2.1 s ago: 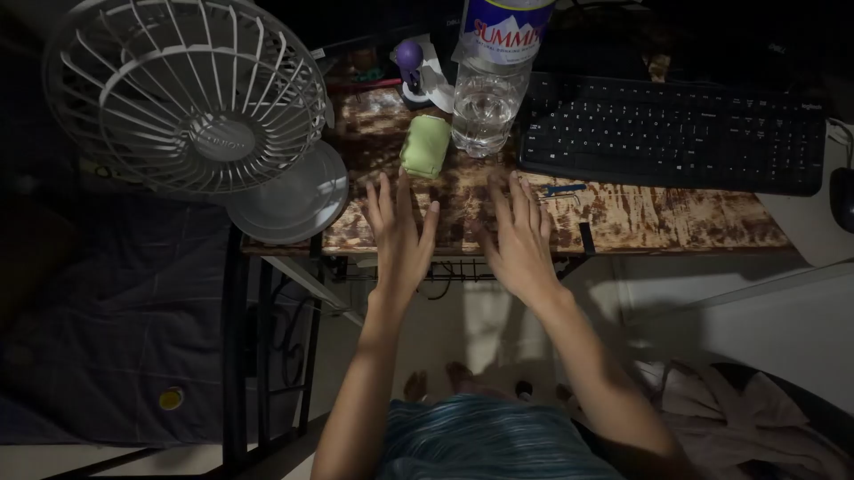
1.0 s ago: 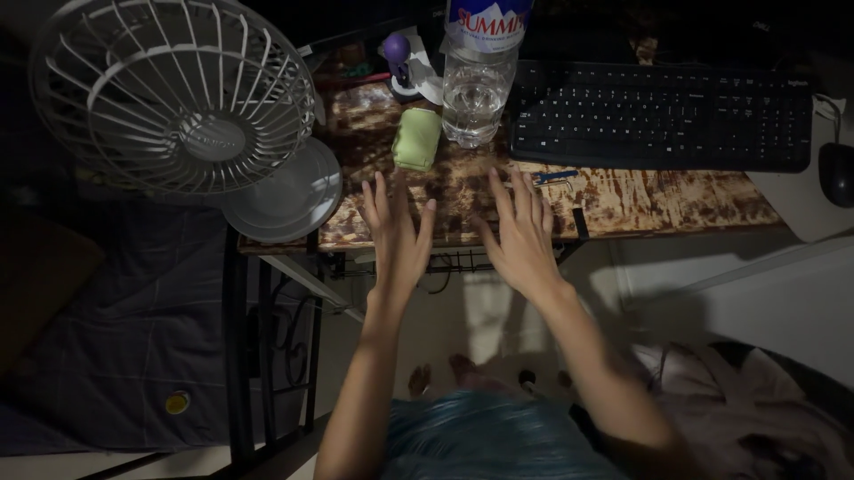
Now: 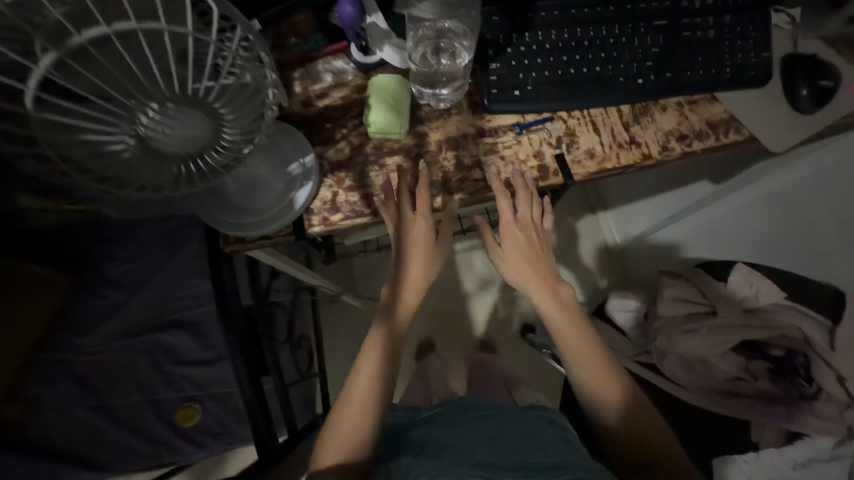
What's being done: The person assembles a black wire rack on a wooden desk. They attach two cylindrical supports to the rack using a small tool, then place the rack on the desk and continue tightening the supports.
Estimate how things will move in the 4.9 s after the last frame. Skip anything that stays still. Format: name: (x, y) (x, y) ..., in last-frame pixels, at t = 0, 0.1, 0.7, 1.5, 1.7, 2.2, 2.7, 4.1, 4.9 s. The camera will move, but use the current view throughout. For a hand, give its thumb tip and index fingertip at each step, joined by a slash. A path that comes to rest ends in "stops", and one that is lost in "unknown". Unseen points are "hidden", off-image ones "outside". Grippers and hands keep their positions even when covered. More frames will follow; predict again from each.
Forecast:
white power strip: (367, 233) (367, 233) (367, 233) (367, 233) (367, 233) (411, 219) hidden hidden (416, 220)
left hand: (452, 204)/(422, 164) (460, 214)/(434, 172) (543, 252)/(508, 213) (478, 253)/(443, 219) (452, 251)/(420, 219) (397, 259)/(396, 252) (337, 246)/(328, 236) (337, 257)/(335, 255) (386, 215)/(379, 211)
right hand: (476, 219)/(495, 168) (485, 224)/(503, 173) (568, 267)/(583, 217) (487, 249)/(494, 209) (470, 228)/(470, 194) (441, 219)/(440, 193) (420, 212)/(419, 185) (433, 221)/(429, 199) (434, 178)/(433, 152)

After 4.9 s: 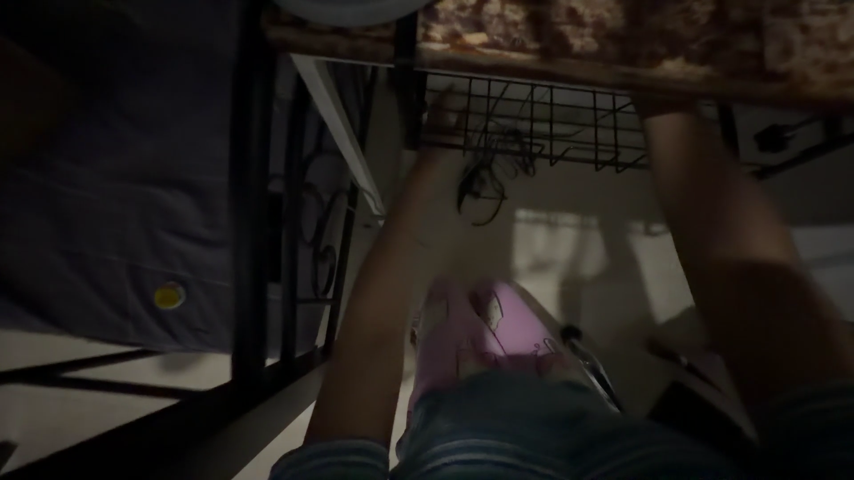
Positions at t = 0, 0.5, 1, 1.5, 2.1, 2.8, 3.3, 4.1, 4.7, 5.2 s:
black wire rack with clamps: (567, 127) (567, 127) (567, 127) (567, 127) (567, 127) (567, 127) (567, 127) (567, 127) (570, 108) (564, 114)
white power strip: (534, 109) (534, 91) (534, 74) (481, 209) (464, 215) (475, 221) (486, 216) (518, 202) stops
left hand: (469, 114)/(460, 107) (498, 89)/(490, 77) (487, 108)/(482, 90) (461, 200)/(459, 192) (447, 232)/(435, 200) (451, 245)/(436, 224) (476, 195)/(455, 181) (710, 168)/(691, 159) (755, 124)/(759, 110) (746, 132)/(752, 117)
right hand: (598, 41)/outside (614, 8)/outside (554, 81)/(567, 30) (491, 236)/(494, 191) (476, 232)/(470, 197) (507, 236)/(511, 211) (470, 213)/(468, 190) (659, 191)/(655, 182) (778, 118)/(762, 114) (775, 108)/(796, 83)

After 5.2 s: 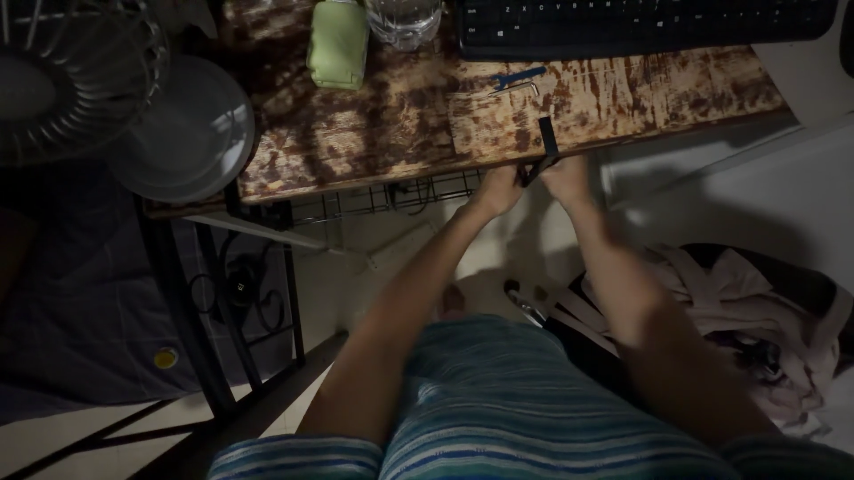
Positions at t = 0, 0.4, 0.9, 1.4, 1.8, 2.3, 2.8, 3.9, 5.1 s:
black wire rack with clamps: (407, 193) (414, 193) (410, 198) (415, 197) (416, 192) (419, 193) (423, 194) (418, 188) (424, 171)
left hand: (518, 179)/(521, 167) (522, 194)/(521, 175) (511, 191)/(516, 175) (516, 195)/(518, 186) (514, 192)/(519, 179) (512, 191)/(512, 193) (518, 191)/(515, 197) (509, 200)/(513, 193) (477, 185)/(483, 154)
right hand: (532, 160)/(541, 141) (536, 163)/(541, 134) (545, 169)/(544, 166) (551, 163)/(553, 166) (551, 163)/(553, 165) (554, 168)/(557, 170) (547, 175)/(552, 171) (555, 164)/(559, 182) (534, 205)/(538, 193)

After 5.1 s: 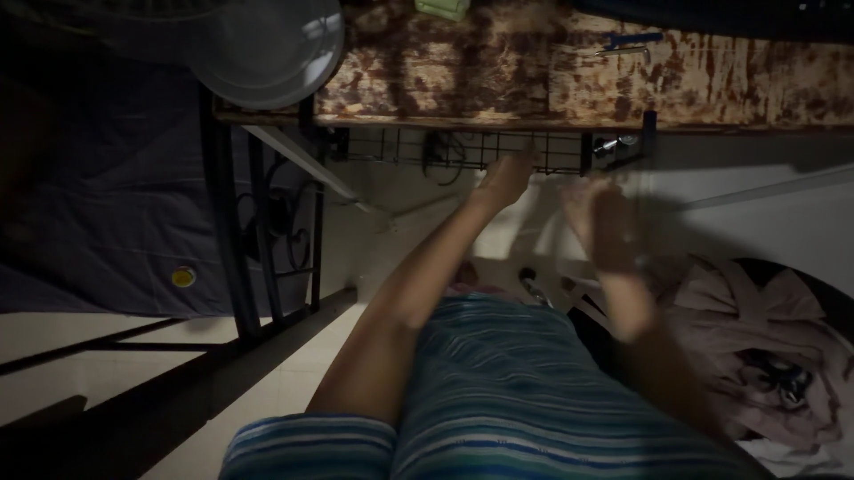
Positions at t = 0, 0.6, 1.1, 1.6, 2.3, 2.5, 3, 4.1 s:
black wire rack with clamps: (467, 151) (467, 153) (470, 145) (465, 160) (479, 155) stops
left hand: (519, 175)/(532, 144) (518, 174)/(510, 159) (411, 146)/(429, 149) (398, 150)/(417, 148) (414, 159)/(433, 162) (408, 161)/(431, 163) (413, 162)/(437, 162) (414, 156)/(434, 155)
right hand: (575, 205)/(582, 194) (556, 182)/(544, 176) (551, 175)/(547, 166) (390, 157)/(394, 159) (345, 145)/(342, 134) (363, 136)/(355, 124) unknown

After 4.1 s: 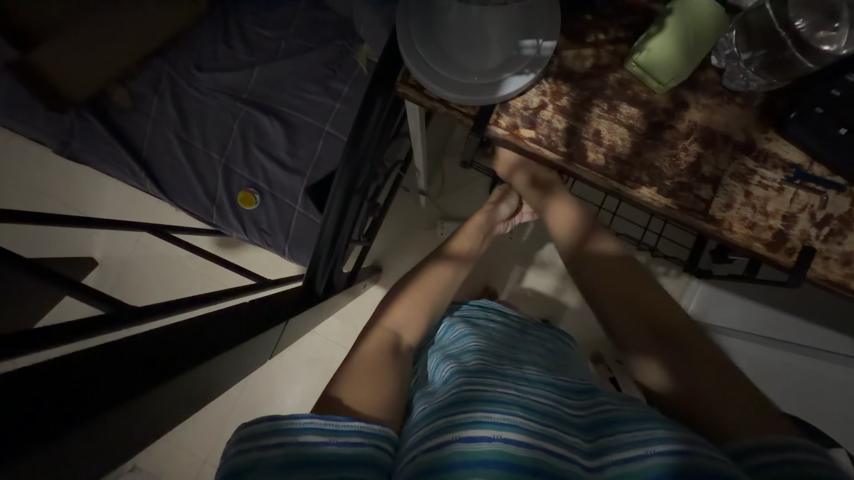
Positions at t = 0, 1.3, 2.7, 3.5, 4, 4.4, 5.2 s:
black wire rack with clamps: (594, 208) (593, 207) (592, 213) (590, 212) (593, 214) (595, 214) (544, 238)
left hand: (528, 177)/(545, 185) (523, 178)/(544, 187) (524, 179)/(544, 190) (522, 181)/(542, 189) (522, 188)/(544, 195) (522, 198)/(543, 207) (482, 234)/(491, 232)

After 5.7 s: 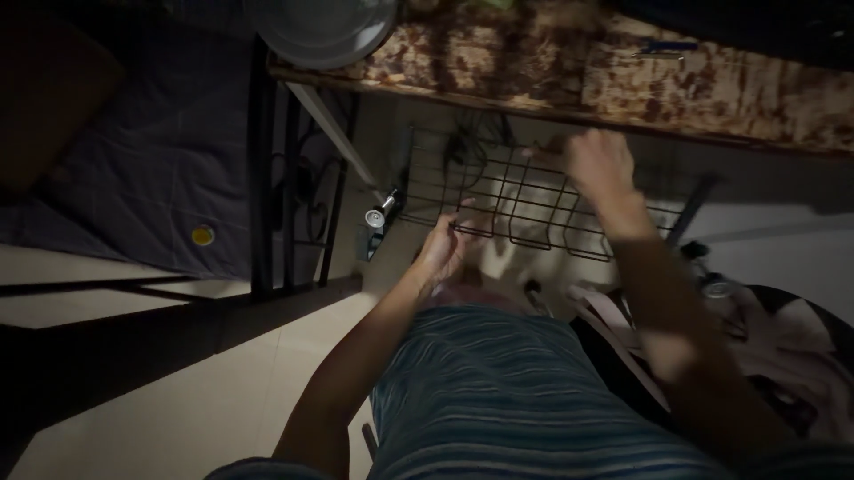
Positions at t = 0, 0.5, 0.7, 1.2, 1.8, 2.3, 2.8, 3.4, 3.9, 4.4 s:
black wire rack with clamps: (536, 203) (626, 125) (637, 94) (628, 98) (633, 101) (630, 103) (632, 101) (645, 132) (631, 164) (650, 159)
small silver hex key: (669, 56) hidden hidden hidden (708, 46) (697, 49) (734, 120) (789, 225) (814, 282) (827, 285)
left hand: (454, 212)/(475, 203) (584, 228)/(573, 226) (609, 169)/(633, 131) (569, 153)/(598, 134) (561, 151)/(600, 141) (558, 153)/(598, 143) (568, 150)/(570, 141) (675, 232)/(699, 151) (796, 262)/(837, 249) (793, 262)/(837, 260)
right hand: (529, 159)/(564, 160) (614, 75)/(660, 78) (625, 42)/(667, 57) (636, 30)/(655, 33) (701, 60)/(701, 37) (706, 48)/(700, 42) outside (775, 239)/(770, 232) (795, 292)/(776, 281) (812, 292)/(784, 283)

